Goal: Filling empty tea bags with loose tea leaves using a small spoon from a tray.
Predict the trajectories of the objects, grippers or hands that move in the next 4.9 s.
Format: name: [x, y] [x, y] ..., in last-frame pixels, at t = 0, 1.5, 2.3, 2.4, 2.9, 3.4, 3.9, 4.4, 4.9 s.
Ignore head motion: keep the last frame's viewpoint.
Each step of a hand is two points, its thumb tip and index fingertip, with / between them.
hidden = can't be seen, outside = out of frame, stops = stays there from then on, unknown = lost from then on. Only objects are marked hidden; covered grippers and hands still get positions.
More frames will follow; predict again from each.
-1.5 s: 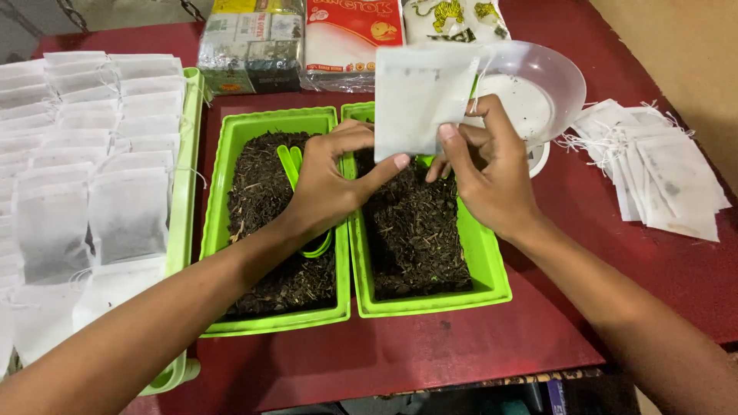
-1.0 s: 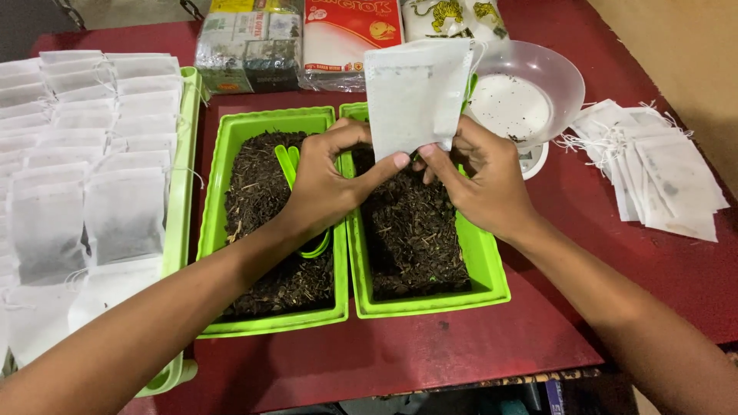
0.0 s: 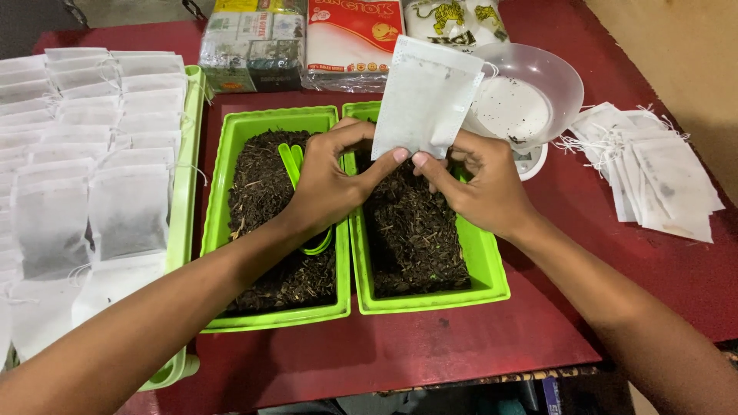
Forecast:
white drawstring tea bag: [426, 99] [428, 119] [419, 95] [418, 100] [425, 128] [428, 173] [419, 120] [411, 109] [403, 109]
left hand: [403, 150]/[403, 145] [401, 158]/[399, 166] [397, 142]/[402, 151] [397, 146]/[403, 152] [399, 150]/[402, 134] [389, 159]/[403, 141] [398, 142]/[402, 144] [402, 156]/[405, 147] [402, 154]/[404, 139]
right hand: [426, 161]/[414, 147] [414, 165]/[410, 157] [421, 158]/[410, 138] [423, 157]/[411, 138] [429, 155]/[418, 138] [415, 175]/[414, 141] [428, 142]/[411, 139] [422, 158]/[417, 138] [423, 161]/[418, 134]

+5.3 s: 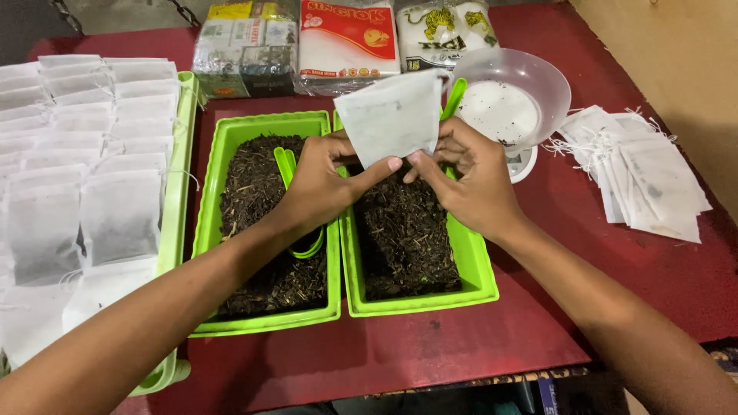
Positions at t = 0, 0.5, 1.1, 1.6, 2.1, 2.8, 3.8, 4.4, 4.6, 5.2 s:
white drawstring tea bag: [392, 119] [385, 128] [383, 128] [389, 109] [382, 114] [403, 136] [400, 134] [400, 137] [409, 126] [395, 146]
left hand: [402, 164]/[399, 164] [400, 159]/[398, 171] [394, 157]/[344, 193] [392, 154]/[391, 135] [395, 158]/[398, 138] [396, 160]/[388, 139] [393, 163]/[369, 155] [381, 150]/[382, 138] [380, 144]/[380, 131] [373, 136]/[380, 113]
right hand: [419, 160]/[411, 143] [417, 151]/[409, 145] [418, 150]/[409, 146] [415, 164]/[409, 146] [413, 162]/[409, 137] [414, 163]/[402, 146] [407, 164]/[419, 154] [418, 150]/[416, 143] [436, 129]/[437, 131] [425, 148]/[410, 104]

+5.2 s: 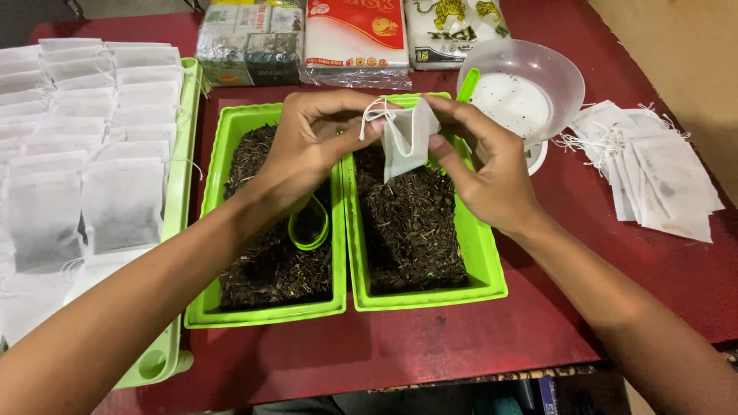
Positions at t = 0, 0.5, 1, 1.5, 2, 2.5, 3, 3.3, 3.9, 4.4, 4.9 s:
white drawstring tea bag: [407, 138] [405, 119] [394, 74] [409, 122] [389, 104] [376, 83] [382, 93] [387, 104] [389, 114] stops
green plastic spoon: [466, 92] [466, 92] [466, 92] [466, 92] [466, 92] [466, 92] [466, 92] [466, 92] [448, 129] [460, 140] [458, 149]
left hand: [385, 128]/[393, 104] [381, 119]/[383, 99] [378, 104]/[375, 76] [393, 122]/[395, 106] [375, 102]/[374, 90] [359, 84]/[356, 71] [363, 90]/[362, 79] [364, 92]/[363, 75] [369, 98]/[371, 86] stops
right hand: [437, 141]/[424, 95] [460, 116]/[455, 83] [452, 126]/[463, 96] [434, 135]/[441, 134] [432, 146]/[438, 149] [474, 145]/[468, 152] [494, 84]/[490, 104] [444, 133]/[436, 109] [451, 118]/[492, 76] [468, 121]/[473, 70] [462, 127]/[461, 75]

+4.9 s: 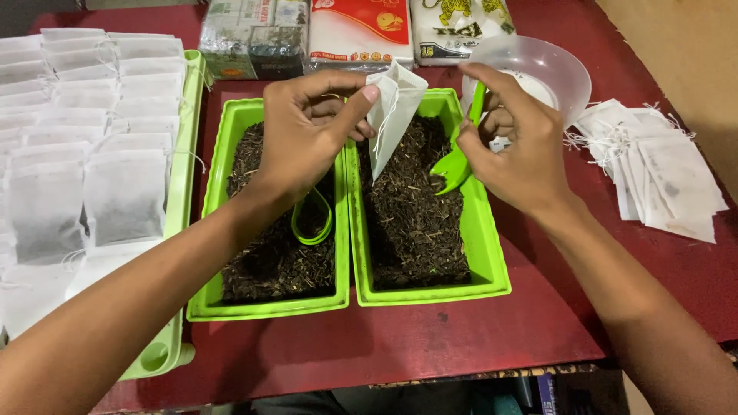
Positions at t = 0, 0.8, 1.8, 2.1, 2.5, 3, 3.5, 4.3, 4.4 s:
white drawstring tea bag: [393, 112] [383, 101] [385, 107] [387, 108] [397, 117] [396, 114] [404, 127] [392, 131] [391, 129]
green plastic spoon: [464, 144] [448, 120] [461, 125] [459, 125] [464, 122] [493, 78] [488, 51] [425, 39] [421, 37]
left hand: [376, 95]/[378, 84] [361, 81]/[365, 78] [369, 88]/[371, 82] [372, 91]/[372, 84] [385, 105]/[383, 90] [383, 104]/[383, 87] [401, 121]/[401, 99] [391, 110]/[390, 106] [391, 109]/[389, 111]
right hand: [467, 123]/[467, 70] [457, 112]/[468, 106] [471, 105]/[471, 76] [467, 108]/[474, 84] [465, 107]/[478, 87] [508, 60]/[523, 26] [489, 8]/[492, 22] outside/[468, 10] outside/[471, 13]

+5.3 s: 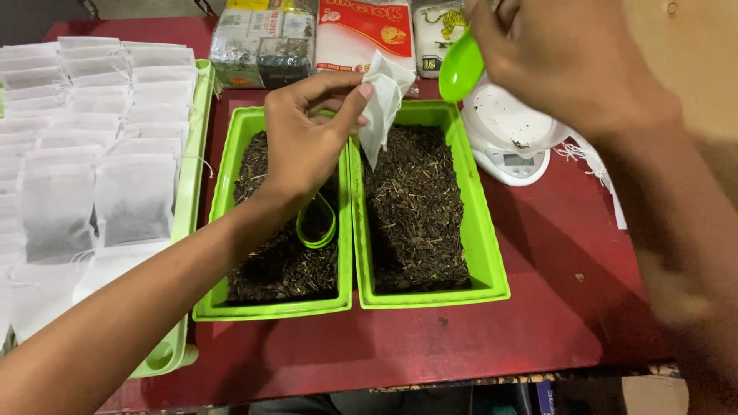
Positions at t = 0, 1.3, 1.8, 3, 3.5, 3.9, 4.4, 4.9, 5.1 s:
white drawstring tea bag: [384, 101] [384, 108] [386, 112] [383, 127] [390, 125] [385, 120] [377, 106] [388, 112] [392, 112]
green plastic spoon: hidden [439, 108] [440, 109] [431, 50] [433, 74] [435, 90] [436, 108] [448, 111] [462, 102]
left hand: [368, 91]/[369, 77] [372, 96]/[372, 82] [375, 96]/[374, 83] [388, 105]/[382, 94] [385, 104]/[382, 94] [377, 99]/[375, 88] [362, 84]/[362, 76] [375, 95]/[376, 81] [378, 95]/[379, 84]

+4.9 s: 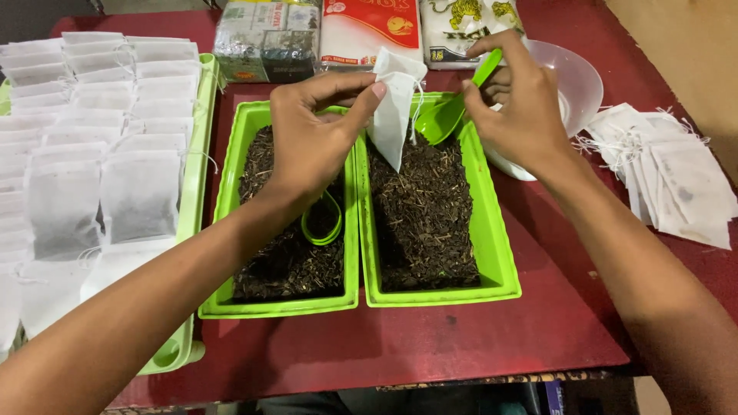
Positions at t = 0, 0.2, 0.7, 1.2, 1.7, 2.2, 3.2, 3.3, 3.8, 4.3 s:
white drawstring tea bag: [394, 106] [398, 107] [404, 119] [397, 128] [393, 124] [391, 117] stops
green plastic spoon: [457, 105] [471, 96] [504, 53] [440, 51] [422, 49] [477, 66] [447, 149] [450, 137] [458, 110] [462, 106]
left hand: [381, 89]/[382, 75] [384, 89]/[386, 77] [398, 105]/[396, 94] [395, 102]/[395, 91] [391, 97]/[391, 88] [384, 92]/[383, 81] stops
right hand: [464, 88]/[471, 55] [481, 71]/[496, 43] [521, 23]/outside [449, 7]/[459, 23] [425, 25]/[449, 25] [504, 10]/[495, 60] [443, 138]/[448, 126] [446, 122]/[449, 100] [473, 98]/[439, 36] [473, 102]/[480, 2]

